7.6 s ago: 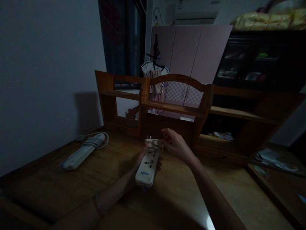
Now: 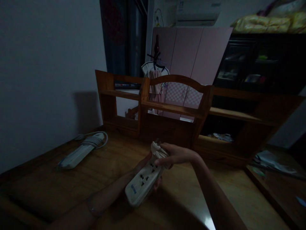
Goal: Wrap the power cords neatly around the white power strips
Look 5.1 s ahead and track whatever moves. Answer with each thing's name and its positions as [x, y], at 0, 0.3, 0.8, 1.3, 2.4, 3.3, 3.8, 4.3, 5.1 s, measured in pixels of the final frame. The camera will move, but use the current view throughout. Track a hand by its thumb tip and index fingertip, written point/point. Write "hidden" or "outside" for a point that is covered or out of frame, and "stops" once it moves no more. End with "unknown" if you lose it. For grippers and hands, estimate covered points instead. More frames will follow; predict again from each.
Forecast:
short cream power strip with cord: [147, 178] [147, 179] [147, 182] [147, 182] [150, 173] [152, 161] [152, 162] [200, 178] [208, 173]
right hand: [158, 165]/[155, 156] [158, 168]/[157, 158] [160, 172]/[157, 161] [160, 172]/[158, 161] [153, 160]/[154, 153] [151, 149]/[155, 144] [146, 146]/[152, 135] [191, 154]/[193, 151] [198, 157]/[206, 157]

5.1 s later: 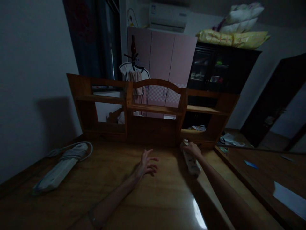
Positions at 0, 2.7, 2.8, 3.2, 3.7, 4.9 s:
left hand: [146, 150]/[152, 150] [144, 150]/[150, 152] [144, 151]/[150, 152] [145, 151]/[149, 152] [145, 151]/[150, 153] [128, 142]/[126, 138]
right hand: [182, 148]/[188, 146] [195, 144]/[197, 145] [198, 144]/[200, 144] [193, 148]/[192, 141] [184, 150]/[180, 145] [189, 151]/[185, 141]

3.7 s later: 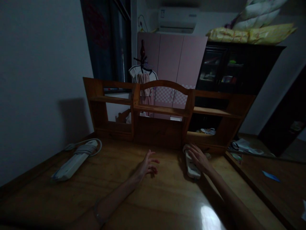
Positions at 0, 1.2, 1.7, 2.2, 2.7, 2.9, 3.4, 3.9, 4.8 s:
long white power strip with blue sockets and cord: [76, 161] [76, 161] [96, 159] [117, 157] [145, 153] [148, 153] [158, 183] [168, 197] [137, 152]
left hand: [149, 151]/[155, 154] [133, 141]/[131, 138] unknown
right hand: [190, 153]/[186, 147] [194, 154]/[191, 144] [196, 156]/[192, 147] [195, 158]/[190, 150] [191, 159]/[186, 151] [187, 161]/[181, 153] [173, 179]/[168, 160] [166, 184]/[162, 177] [166, 193]/[166, 189]

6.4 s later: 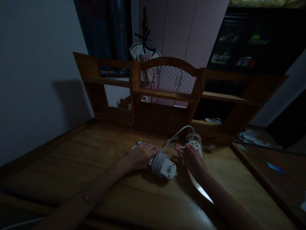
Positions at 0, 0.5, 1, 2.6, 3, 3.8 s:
long white power strip with blue sockets and cord: [153, 160] [151, 152] [150, 150] [156, 155] [140, 135] [148, 168]
left hand: [153, 166]/[163, 150] [152, 157]/[159, 140] [150, 154]/[156, 137] [155, 153]/[161, 143] [144, 138]/[145, 135] [146, 169]/[154, 171]
right hand: [186, 145]/[186, 147] [182, 148]/[179, 150] [180, 149]/[176, 153] [174, 166]/[170, 154] [166, 177]/[166, 177] [194, 149]/[190, 153]

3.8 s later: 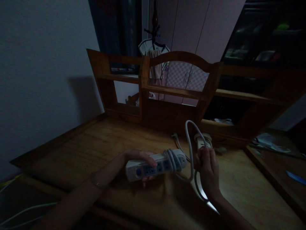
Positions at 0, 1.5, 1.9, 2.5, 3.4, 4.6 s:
long white power strip with blue sockets and cord: [156, 165] [162, 201] [160, 197] [157, 142] [155, 168] [154, 129]
left hand: [155, 166]/[162, 169] [153, 209]/[159, 209] unknown
right hand: [206, 150]/[200, 154] [165, 173]/[158, 161] [168, 170]/[162, 166] [183, 160]/[183, 153] [182, 159]/[181, 154] [183, 157]/[186, 155]

